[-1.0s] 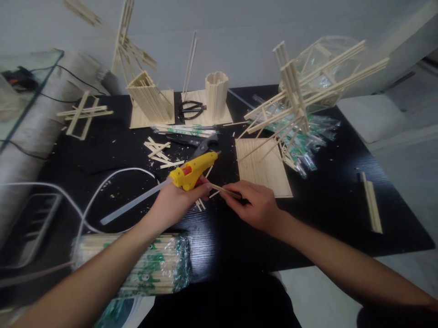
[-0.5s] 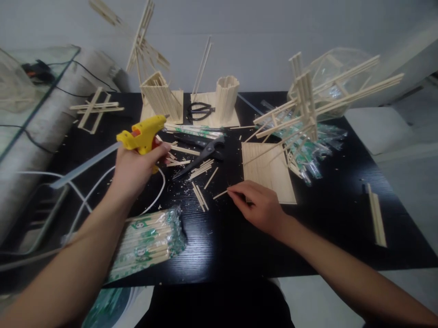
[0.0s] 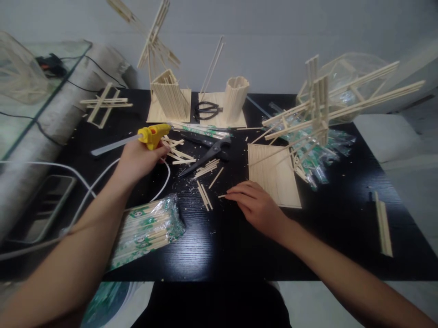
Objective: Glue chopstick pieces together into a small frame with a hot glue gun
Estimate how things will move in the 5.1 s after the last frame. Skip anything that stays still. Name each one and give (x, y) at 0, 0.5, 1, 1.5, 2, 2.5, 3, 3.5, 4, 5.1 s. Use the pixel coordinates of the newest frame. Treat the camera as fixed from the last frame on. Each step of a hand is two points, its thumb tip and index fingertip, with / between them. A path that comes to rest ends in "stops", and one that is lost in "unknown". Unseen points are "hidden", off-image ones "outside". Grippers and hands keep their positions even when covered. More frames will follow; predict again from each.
yellow hot glue gun: (153, 135) (154, 136) (206, 166) (208, 166) (189, 152) (187, 151) (189, 153) stops
short chopstick piece: (224, 196) (230, 185) (234, 189) (236, 192) (225, 171) (222, 167) stops
left hand: (168, 150)/(163, 151) (167, 147)/(161, 147) (218, 179)/(212, 171) (227, 186)/(221, 182) (213, 163)/(202, 162) (209, 161)/(200, 161) stops
right hand: (236, 197)/(224, 198) (245, 188)/(233, 189) (237, 191)/(236, 179) (240, 189)/(240, 174) (244, 185)/(241, 175) (249, 188)/(249, 180) (241, 188)/(242, 182) (242, 186)/(241, 191) (243, 185)/(248, 192) (241, 188)/(242, 185)

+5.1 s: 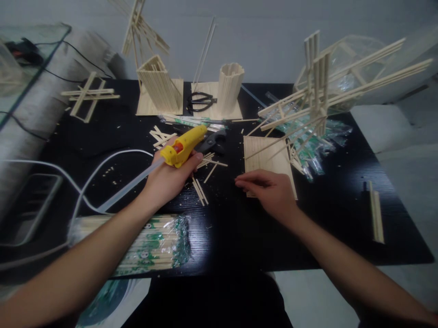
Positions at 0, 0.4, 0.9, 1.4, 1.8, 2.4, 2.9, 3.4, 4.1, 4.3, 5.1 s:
right hand: (237, 181)/(237, 179) (233, 186)/(242, 187) (246, 170)/(240, 168) (237, 181)/(238, 189) (244, 172)/(238, 170) (234, 184)/(242, 178) (232, 191)/(244, 182) (238, 178)/(237, 176) (243, 174)/(244, 174) (243, 175)/(243, 172) (234, 183)/(241, 179)

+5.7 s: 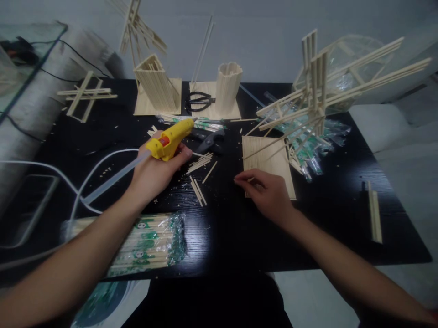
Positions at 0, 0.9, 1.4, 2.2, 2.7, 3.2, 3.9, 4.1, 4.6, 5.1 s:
yellow hot glue gun: (169, 140) (147, 133) (148, 132) (196, 159) (199, 168) (204, 175) (189, 153) (185, 148) stops
short chopstick piece: (197, 154) (180, 150) (180, 149) (211, 183) (224, 179) (223, 180) (202, 159) (199, 155) stops
short chopstick piece: hidden hidden hidden (215, 183) (225, 178) (226, 179) (230, 171) (229, 171) (218, 177) (218, 174)
left hand: (193, 149)/(183, 152) (167, 139)/(158, 145) (166, 141)/(157, 143) (214, 174)/(201, 168) (224, 193)/(214, 165) (223, 200)/(213, 171) (207, 174)/(193, 154) (205, 170)/(190, 151) (202, 166)/(188, 146) (201, 164)/(189, 145)
right hand: (236, 181)/(236, 180) (202, 171)/(197, 171) (203, 168)/(202, 171) (211, 188)/(214, 185) (224, 181)/(224, 175) (225, 182)/(225, 178) (230, 175)/(225, 166) (228, 174)/(222, 168) (211, 191)/(213, 164) (214, 186)/(213, 160)

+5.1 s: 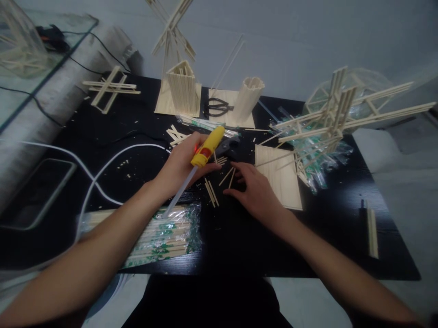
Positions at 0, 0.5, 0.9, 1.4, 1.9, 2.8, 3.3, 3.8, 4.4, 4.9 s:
yellow hot glue gun: (207, 148) (208, 147) (209, 147) (209, 147) (209, 147) (216, 169) (218, 172) (214, 165) (210, 160) (224, 164)
short chopstick piece: (215, 156) (215, 156) (216, 155) (215, 155) (215, 156) (224, 178) (223, 180) (223, 182) (223, 177) (223, 177)
short chopstick piece: (231, 178) (229, 179) (228, 178) (227, 176) (228, 184) (234, 192) (233, 190) stops
short chopstick piece: (226, 176) (226, 176) (225, 175) (223, 175) (225, 183) (233, 191) (233, 189) stops
left hand: (218, 166)/(210, 147) (219, 166)/(210, 147) (218, 165)/(209, 147) (218, 164)/(209, 146) (218, 164)/(209, 149) (228, 182)/(214, 171) (227, 186)/(225, 179) (229, 172)/(218, 173) (222, 167)/(208, 169) (237, 174)/(228, 173)
right hand: (225, 189)/(228, 164) (223, 191)/(229, 163) (222, 185)/(228, 161) (218, 184)/(225, 160) (224, 196)/(224, 166) (232, 206)/(229, 180) (232, 207)/(232, 171) (233, 207)/(228, 193) (231, 202)/(229, 194) (232, 202)/(228, 195)

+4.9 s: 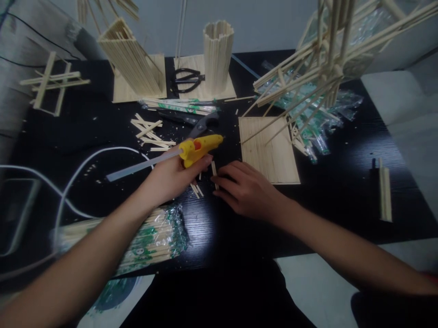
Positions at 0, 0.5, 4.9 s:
yellow hot glue gun: (199, 149) (200, 150) (184, 162)
left hand: (214, 157)/(209, 157) (217, 159)/(210, 162) (194, 174)/(183, 177)

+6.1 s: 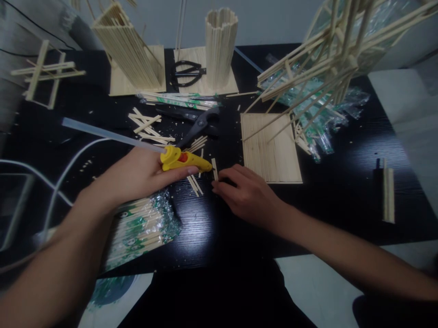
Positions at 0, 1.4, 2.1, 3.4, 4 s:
left hand: (193, 172)/(175, 178) (194, 171)/(185, 171) (193, 173)/(178, 176) (194, 173)/(184, 173) (194, 167)/(185, 167)

